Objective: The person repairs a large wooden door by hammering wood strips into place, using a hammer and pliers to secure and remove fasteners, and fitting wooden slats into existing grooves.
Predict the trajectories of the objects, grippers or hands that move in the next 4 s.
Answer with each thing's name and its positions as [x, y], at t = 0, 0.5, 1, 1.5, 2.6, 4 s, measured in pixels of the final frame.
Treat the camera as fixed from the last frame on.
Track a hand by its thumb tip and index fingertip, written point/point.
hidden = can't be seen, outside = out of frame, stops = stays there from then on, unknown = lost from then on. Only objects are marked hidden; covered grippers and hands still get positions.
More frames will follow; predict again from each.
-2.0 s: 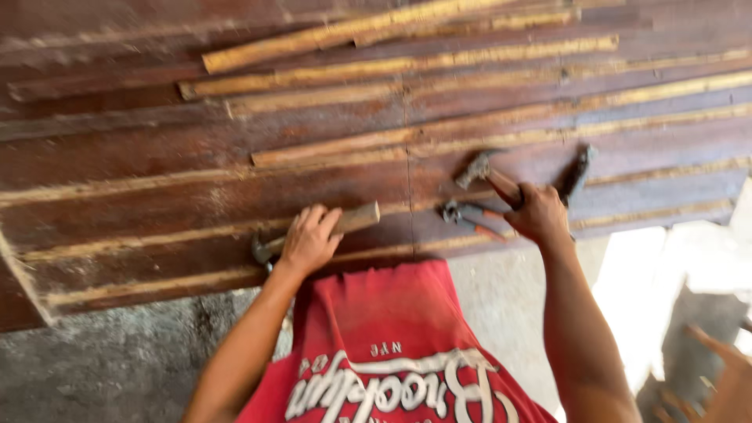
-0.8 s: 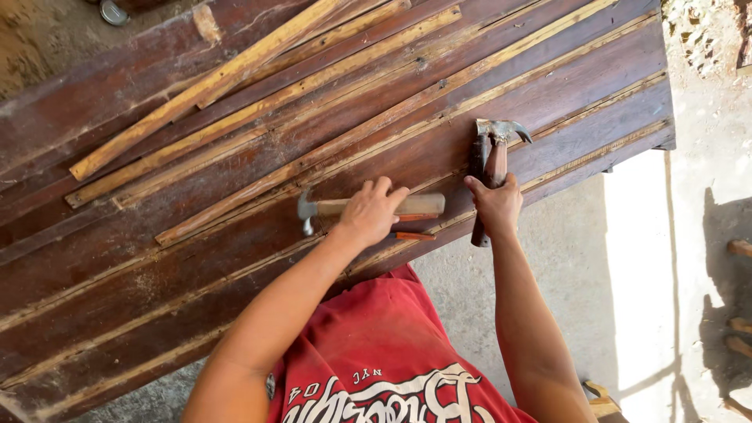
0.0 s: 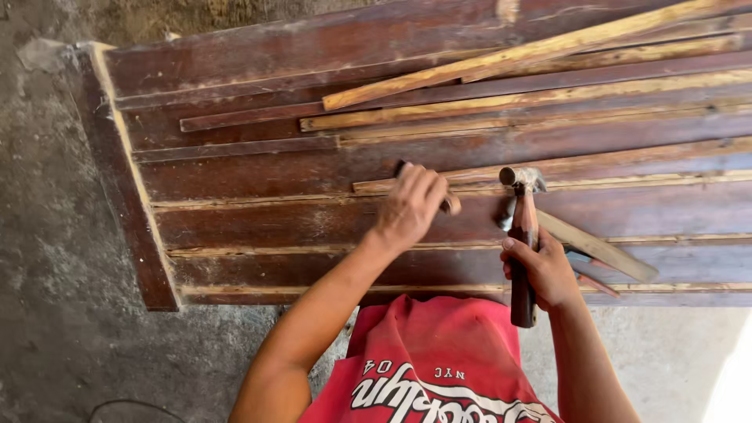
claw hammer with dark wooden handle: [524, 241] [492, 218] [459, 190] [490, 179] [473, 198] [445, 213]
short worn chisel: [428, 188] [397, 143] [400, 143] stops
left hand: [445, 186]/[443, 181] [393, 138]/[398, 120] [392, 137]/[398, 119] [387, 141]/[394, 123] [401, 145]/[405, 130] [406, 142]/[408, 132]
right hand: [507, 240]/[511, 236] [470, 230]/[486, 217] [440, 205]/[462, 180] [462, 182]/[490, 169] [453, 202]/[478, 179] [428, 215]/[451, 178]

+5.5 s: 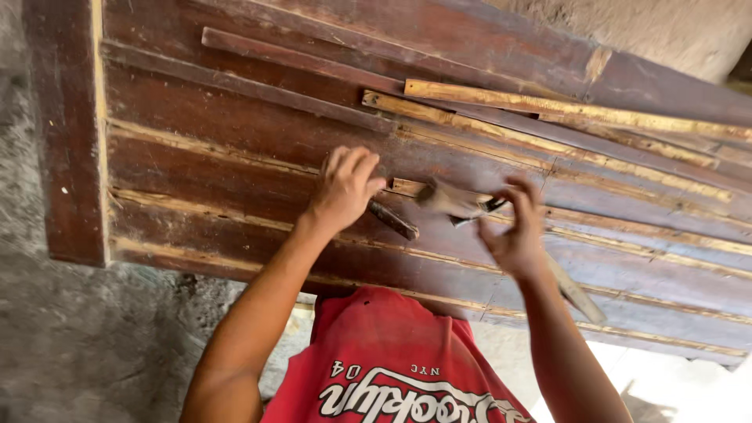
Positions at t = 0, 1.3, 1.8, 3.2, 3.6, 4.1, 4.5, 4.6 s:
claw hammer with dark wooden handle: [452, 203] [385, 94] [363, 130] [514, 292] [488, 228] [372, 103] [385, 94] [410, 111]
short worn chisel: [391, 219] [391, 219] [391, 219] [325, 182] [341, 142] [330, 140] stops
left hand: [384, 181]/[378, 156] [346, 105]/[332, 83] [339, 113]/[328, 94] [328, 207]/[312, 191] [333, 146]/[316, 126] [322, 145]/[307, 144] [328, 142]/[309, 140] [326, 139]/[310, 144]
right hand: [480, 220]/[498, 190] [379, 105]/[373, 99] [346, 142]/[351, 120] [555, 307]/[554, 299] [491, 245]/[506, 217] [363, 43]/[382, 35] [398, 41]/[419, 45] [440, 73]/[457, 75]

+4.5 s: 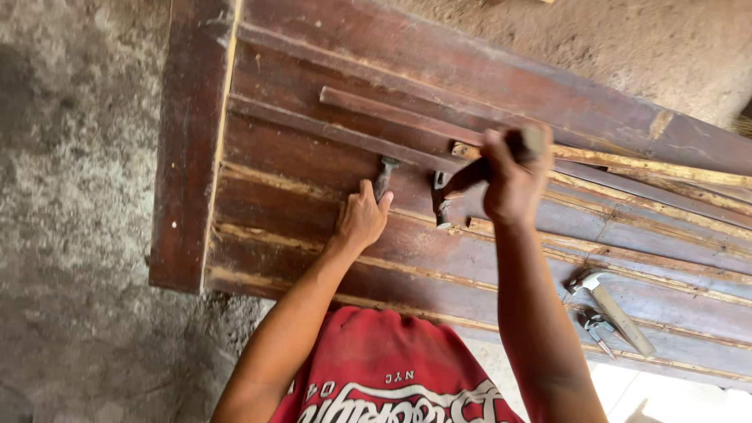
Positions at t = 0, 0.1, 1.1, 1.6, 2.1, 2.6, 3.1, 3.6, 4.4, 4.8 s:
claw hammer with dark wooden handle: [476, 173] [497, 188] [432, 151] [429, 142] [420, 144] [415, 140] [398, 131] [397, 130] [397, 143] [396, 139]
short worn chisel: [382, 181] [377, 185] [375, 175] [372, 175] [356, 166] [343, 166] [338, 164] [338, 165] [341, 169] [331, 169]
left hand: [391, 194]/[370, 190] [390, 191]/[370, 193] [393, 177]/[374, 185] [393, 178]/[374, 182] [380, 168]/[369, 179] [375, 178]/[357, 171] [354, 177]/[353, 170] [362, 178]/[357, 170] [368, 188]/[363, 177] [362, 186]/[361, 178]
right hand: [494, 132]/[511, 136] [529, 161]/[543, 163] [411, 116]/[432, 114] [420, 109]/[435, 95] [410, 114]/[432, 99] [400, 109]/[422, 100] [380, 101]/[396, 85] [382, 97]/[401, 80] [385, 123]/[399, 95] [381, 119]/[393, 99]

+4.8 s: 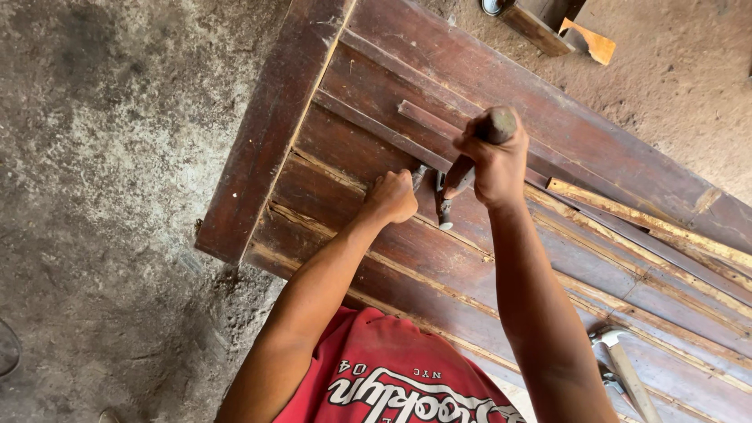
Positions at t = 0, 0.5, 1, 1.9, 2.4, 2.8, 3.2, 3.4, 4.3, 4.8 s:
claw hammer with dark wooden handle: [466, 165] [446, 158] [480, 159] [457, 156] [459, 161] [468, 158] [467, 153] [472, 164] [478, 167] [478, 170]
short worn chisel: [415, 181] [399, 181] [394, 189] [325, 147] [376, 129] [356, 183] stops
left hand: [403, 196]/[403, 187] [403, 195]/[402, 193] [428, 207]/[418, 192] [355, 187]/[345, 173] [384, 174]/[379, 151] [411, 177]/[416, 149] [419, 171]/[421, 153] [421, 168]/[422, 150] stops
right hand: [456, 142]/[476, 128] [418, 130]/[433, 117] [501, 89]/[518, 97] [444, 104]/[467, 95] [445, 134]/[462, 104] [473, 130]/[494, 112] [465, 116]/[489, 97] [473, 147]/[493, 120] [482, 165]/[502, 136] [490, 156]/[510, 131]

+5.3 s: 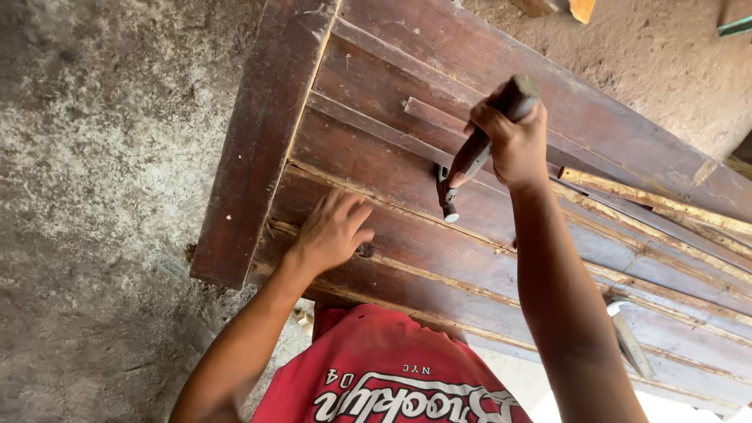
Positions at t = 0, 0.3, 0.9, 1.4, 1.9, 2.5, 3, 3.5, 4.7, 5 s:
claw hammer with dark wooden handle: [478, 147] [482, 162] [471, 160] [470, 160] [472, 156] [472, 155] [469, 149] [479, 157] [526, 280] [501, 285]
short worn chisel: [353, 247] [359, 258] [434, 194] [439, 195] [467, 204] [463, 205] [458, 203] [454, 200] [466, 217] [440, 210]
left hand: [372, 236]/[367, 212] [353, 252]/[353, 234] [416, 191]/[398, 186] [402, 186]/[392, 190] [417, 198]/[398, 186] [394, 194]/[393, 186] [407, 194]/[398, 181] [399, 195]/[398, 182] [402, 199]/[382, 189] [371, 199]/[351, 187]
right hand: [477, 111]/[489, 104] [481, 139]/[495, 131] [471, 136]/[480, 129] [461, 135]/[475, 124] [452, 133]/[473, 118] [452, 128]/[472, 113] [450, 116]/[470, 100] [471, 136]/[480, 123] [570, 304]/[575, 285] [541, 319]/[544, 291]

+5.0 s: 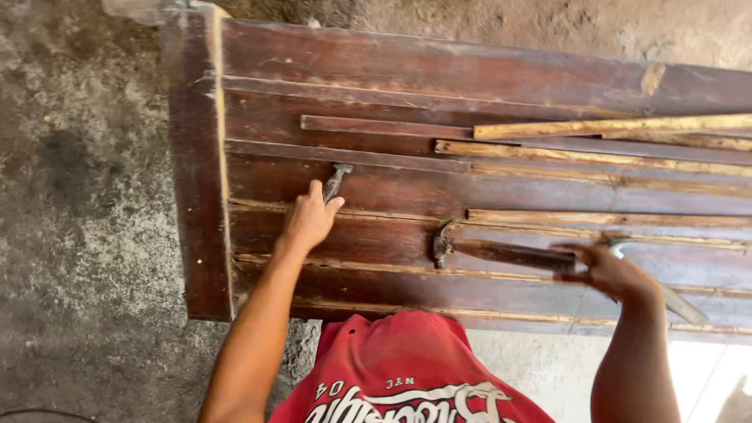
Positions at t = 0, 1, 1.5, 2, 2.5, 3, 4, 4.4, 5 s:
claw hammer with dark wooden handle: [511, 253] [485, 236] [485, 248] [441, 95] [394, 13] [390, 21] [428, 82] [407, 14] [386, 17]
short worn chisel: [333, 186] [384, 221] [298, 95] [326, 80] [325, 81] [326, 82] [345, 82] [314, 75] [310, 76]
left hand: [342, 202]/[324, 196] [384, 233]/[370, 222] [296, 81]/[295, 69] [336, 82]/[334, 58] [337, 82]/[334, 67] [337, 80]/[335, 68] [349, 91]/[353, 80] [323, 68]/[317, 58] [318, 71]/[317, 64]
right hand: [555, 276]/[558, 247] [469, 173]/[475, 149] [487, 261]/[485, 244] [438, 138]/[450, 109] [423, 49]/outside [389, 57]/[385, 10] [423, 115]/[430, 54] [405, 51]/outside [387, 17]/[390, 18]

